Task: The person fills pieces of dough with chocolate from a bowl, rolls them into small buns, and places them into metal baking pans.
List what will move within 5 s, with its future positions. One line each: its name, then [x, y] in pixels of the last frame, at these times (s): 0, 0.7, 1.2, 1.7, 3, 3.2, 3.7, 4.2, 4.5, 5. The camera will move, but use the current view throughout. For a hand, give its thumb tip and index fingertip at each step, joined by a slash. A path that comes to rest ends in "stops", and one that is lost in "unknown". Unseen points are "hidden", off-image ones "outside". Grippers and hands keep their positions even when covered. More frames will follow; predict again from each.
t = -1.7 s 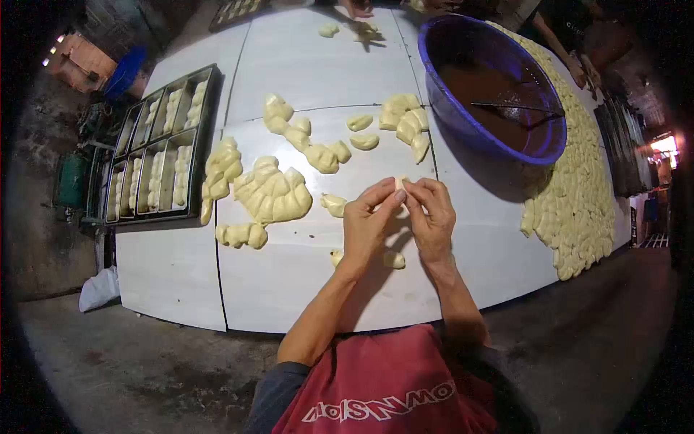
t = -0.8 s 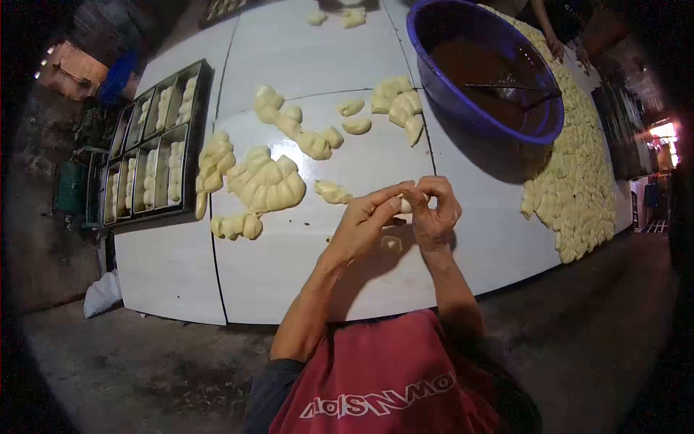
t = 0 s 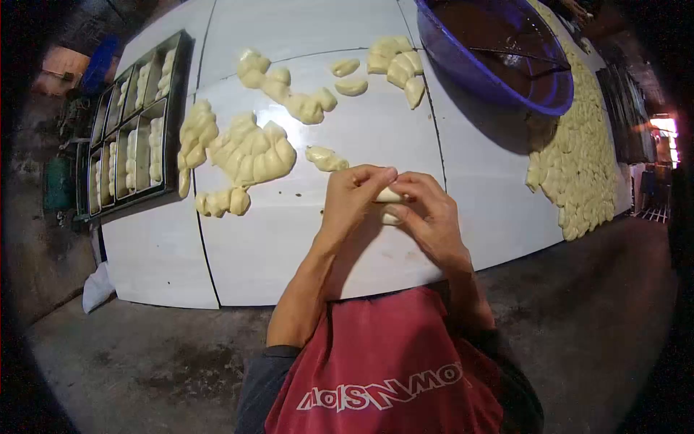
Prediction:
pale dough piece: [325, 158] [339, 166] [401, 159] [504, 70] [438, 130] [432, 157] [427, 169] [414, 193] [412, 217] [405, 225]
left hand: [385, 171]/[391, 176] [336, 163]/[337, 160] [377, 149]/[352, 118] [478, 159]/[466, 125] [443, 135]/[435, 122] [437, 129]/[434, 128] [430, 161]/[438, 155] [417, 184]/[415, 168] [399, 228]/[408, 189] [396, 245]/[395, 193]
right hand: [400, 198]/[402, 180] [372, 173]/[378, 147] [400, 163]/[407, 150] [518, 51]/[515, 55] [442, 149]/[446, 134] [434, 156]/[433, 141] [434, 162]/[449, 153] [421, 207]/[429, 190] [419, 219]/[419, 207] [406, 234]/[407, 213]

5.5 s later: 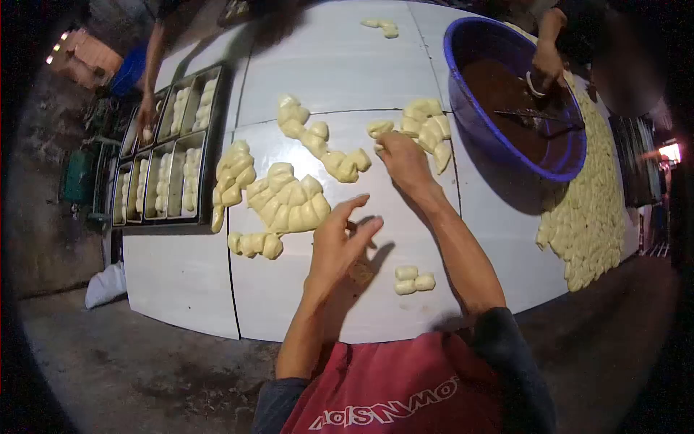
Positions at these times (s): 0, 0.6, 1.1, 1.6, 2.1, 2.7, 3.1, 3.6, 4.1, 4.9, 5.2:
pale dough piece: [381, 146] [427, 214] [468, 200] [495, 140] [492, 170] [434, 195] [438, 204] [433, 231] [424, 268] stops
left hand: [382, 223]/[365, 197] [418, 210]/[415, 194] [499, 224]/[456, 162] [451, 210]/[446, 197] [480, 173]/[490, 176] [441, 202]/[435, 189] [447, 214]/[446, 200] [444, 234]/[444, 225] [416, 294]/[410, 250] [412, 295]/[405, 251] [354, 203]/[336, 178]
right hand: [380, 151]/[382, 142] [429, 214]/[434, 203] [493, 179]/[485, 175] [492, 145]/[493, 144] [516, 150]/[501, 141] [439, 210]/[436, 202] [446, 221]/[445, 208] [438, 219]/[448, 217] [436, 268]/[431, 260] [408, 255]/[416, 219] [359, 168]/[368, 150]

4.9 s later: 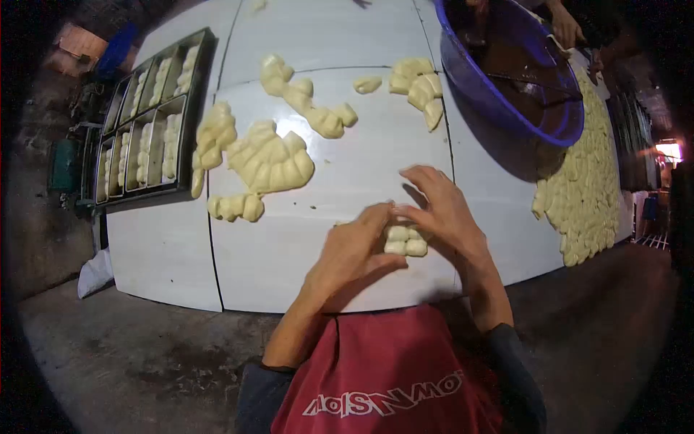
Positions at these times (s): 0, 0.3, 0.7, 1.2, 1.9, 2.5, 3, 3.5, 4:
pale dough piece: [346, 114] [346, 114] [368, 130] [407, 140] [467, 168] [514, 99] [537, 102] [484, 156] [453, 190]
left hand: [403, 256]/[395, 207] [339, 157]/[320, 131] [348, 144]/[343, 121] [358, 149]/[357, 125] [488, 177]/[461, 117] [481, 174]/[475, 160] [502, 164]/[496, 154] [458, 145]/[460, 144] [456, 161]/[448, 161]
right hand: [397, 211]/[406, 174] [344, 122]/[354, 104] [368, 128]/[367, 118] [402, 138]/[401, 134] [464, 175]/[466, 157] [508, 89]/[509, 90] [536, 77]/[531, 82] [497, 165]/[499, 142] [455, 175]/[452, 164]

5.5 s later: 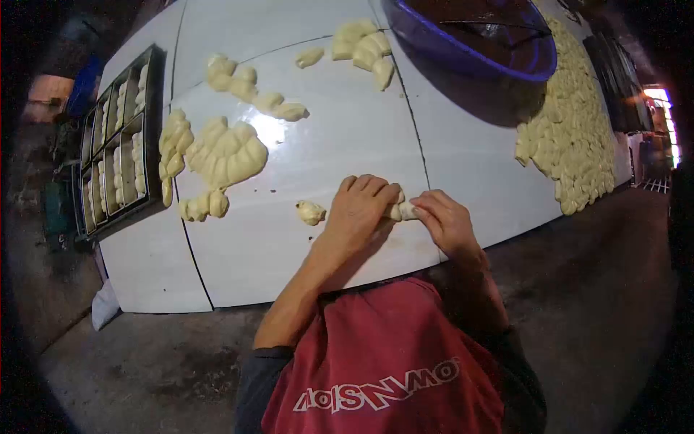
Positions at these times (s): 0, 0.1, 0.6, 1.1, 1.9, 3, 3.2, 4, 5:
pale dough piece: [291, 111] [291, 111] [279, 109] [307, 97] [358, 108] [461, 27] [450, 49] [408, 101] [398, 116]
left hand: [392, 218]/[398, 195] [394, 219]/[401, 189] [265, 134]/[257, 111] [290, 105]/[288, 100] [362, 122]/[348, 92] [424, 117]/[413, 97] [410, 122]/[401, 108] [382, 100]/[387, 103] [395, 119]/[394, 112]
right hand: [418, 212]/[416, 200] [415, 211]/[414, 199] [283, 123]/[278, 101] [284, 98]/[295, 94] [363, 102]/[356, 87] [459, 12]/[458, 16] [441, 47]/[445, 47] [423, 104]/[420, 80] [401, 133]/[409, 109]

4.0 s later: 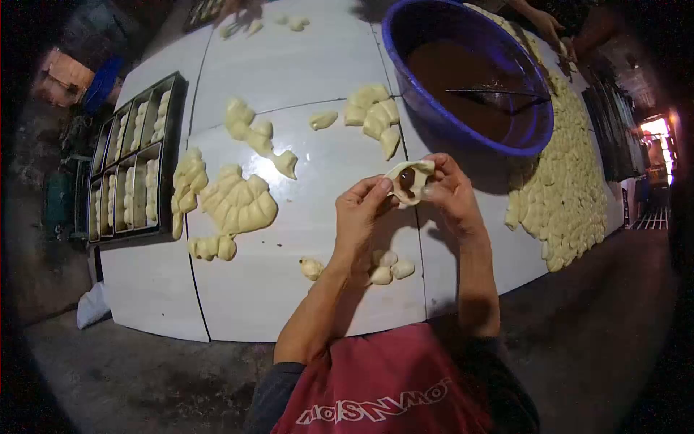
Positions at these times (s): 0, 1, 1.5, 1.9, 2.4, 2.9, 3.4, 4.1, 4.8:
pale dough piece: [409, 181] [399, 196] [395, 217] [397, 233] [404, 262] stops
pale dough piece: [286, 164] [286, 164] [286, 164] [286, 164] [286, 164] [286, 164] [275, 157] [389, 228] [442, 223]
left hand: [387, 180]/[390, 180] [396, 201]/[396, 192] [403, 226]/[406, 213] [394, 231]/[387, 207] [384, 282]/[385, 259] [387, 286]/[389, 253] [274, 199]/[258, 177] [379, 235]/[378, 225] [467, 241]/[447, 177]
right hand: [421, 187]/[422, 162] [400, 211]/[409, 191] [402, 207]/[410, 206] [410, 244]/[410, 231] [415, 265]/[409, 256] [399, 290]/[402, 252] [281, 174]/[271, 160] [392, 231]/[390, 218] [456, 217]/[450, 197]

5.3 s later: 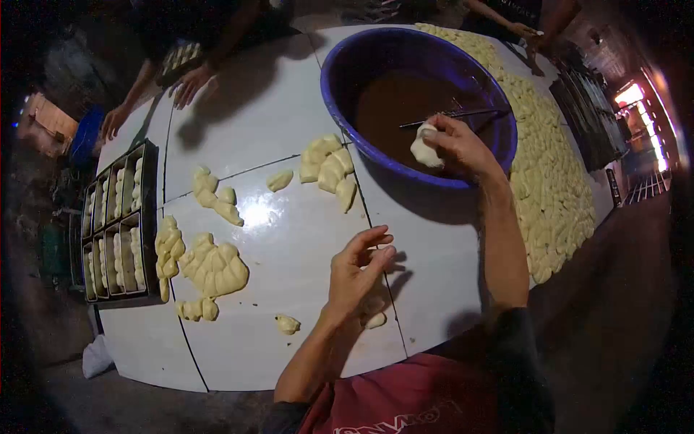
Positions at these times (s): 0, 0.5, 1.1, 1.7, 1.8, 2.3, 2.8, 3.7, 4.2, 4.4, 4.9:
pale dough piece: [426, 146] [407, 149] [375, 216] [359, 252] [360, 251] [369, 269] [371, 282] [394, 309] stops
pale dough piece: [346, 194] [346, 194] [346, 194] [346, 194] [346, 194] [346, 194] [346, 194] [346, 194] [348, 192] [367, 248] [373, 269]
left hand: [391, 251]/[383, 229] [374, 260]/[372, 246] [356, 222]/[378, 213] [351, 254]/[351, 244] [355, 255]/[356, 245] [372, 271]/[376, 260] [382, 284]/[384, 274] [381, 320]/[385, 302] [342, 293]/[325, 264] [346, 275]/[335, 256] [363, 277]/[359, 256]
right hand: [423, 130]/[420, 132] [396, 140]/[396, 146] [386, 185]/[377, 185] [364, 261]/[365, 243] [364, 258]/[365, 245] [377, 279]/[377, 258] [374, 267]/[385, 262] [399, 298]/[399, 284] [345, 197]/[347, 188] [364, 247]/[366, 236] [375, 274]/[368, 261]

